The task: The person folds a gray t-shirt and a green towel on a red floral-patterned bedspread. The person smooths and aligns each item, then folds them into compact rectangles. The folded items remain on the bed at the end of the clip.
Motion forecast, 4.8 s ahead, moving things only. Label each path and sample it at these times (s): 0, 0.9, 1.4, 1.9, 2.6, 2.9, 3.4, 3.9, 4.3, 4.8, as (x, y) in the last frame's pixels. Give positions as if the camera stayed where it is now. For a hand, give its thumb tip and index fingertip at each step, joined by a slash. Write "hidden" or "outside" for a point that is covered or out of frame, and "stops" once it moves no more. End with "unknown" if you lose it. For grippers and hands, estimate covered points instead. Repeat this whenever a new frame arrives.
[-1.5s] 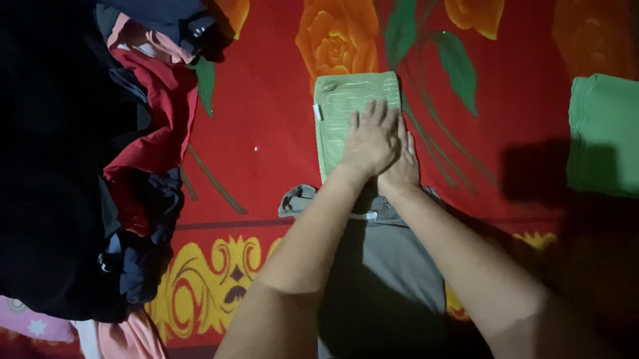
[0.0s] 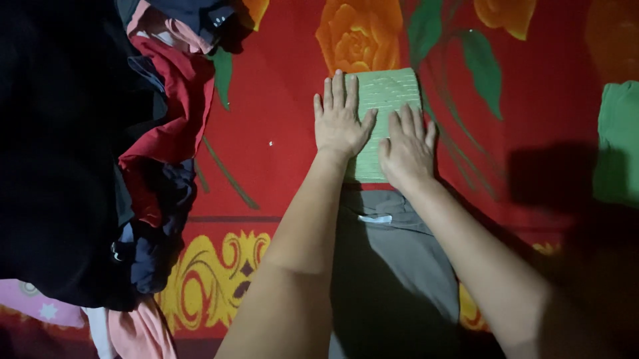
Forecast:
left hand: (375, 112)/(353, 78) (368, 110)/(347, 76) (377, 112)/(359, 80) (388, 120)/(373, 94) (369, 115)/(354, 86) (367, 114)/(351, 85) (367, 114)/(351, 84) (367, 114)/(350, 84) (384, 115)/(372, 86) (400, 105)/(382, 68)
right hand: (383, 139)/(389, 113) (371, 136)/(375, 103) (380, 132)/(389, 101) (381, 131)/(389, 103) (381, 112)/(392, 86) (381, 97)/(397, 66) (381, 138)/(396, 107) (380, 116)/(400, 86) (387, 141)/(401, 111) (390, 140)/(406, 107)

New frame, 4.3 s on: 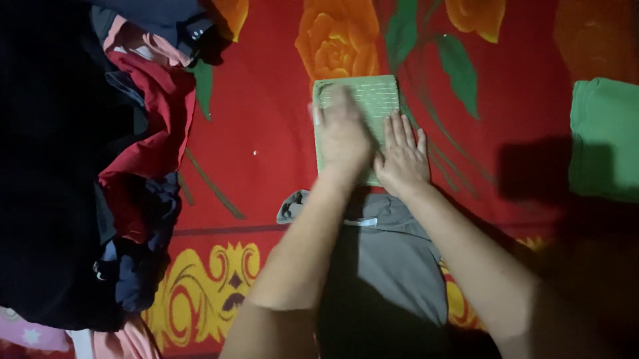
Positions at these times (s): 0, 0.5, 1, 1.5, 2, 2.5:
folded light green striped towel: (357, 131) (357, 131) (357, 131) (357, 131) (357, 131) (373, 123)
left hand: (372, 125)/(358, 98) (385, 114)/(367, 81) (354, 131)/(331, 103) (352, 132)/(332, 104) (354, 130)/(333, 103) (356, 125)/(330, 94)
right hand: (376, 150)/(388, 120) (378, 148)/(392, 116) (371, 143)/(387, 114) (347, 108)/(363, 78) (362, 137)/(383, 110) (387, 120)/(394, 114)

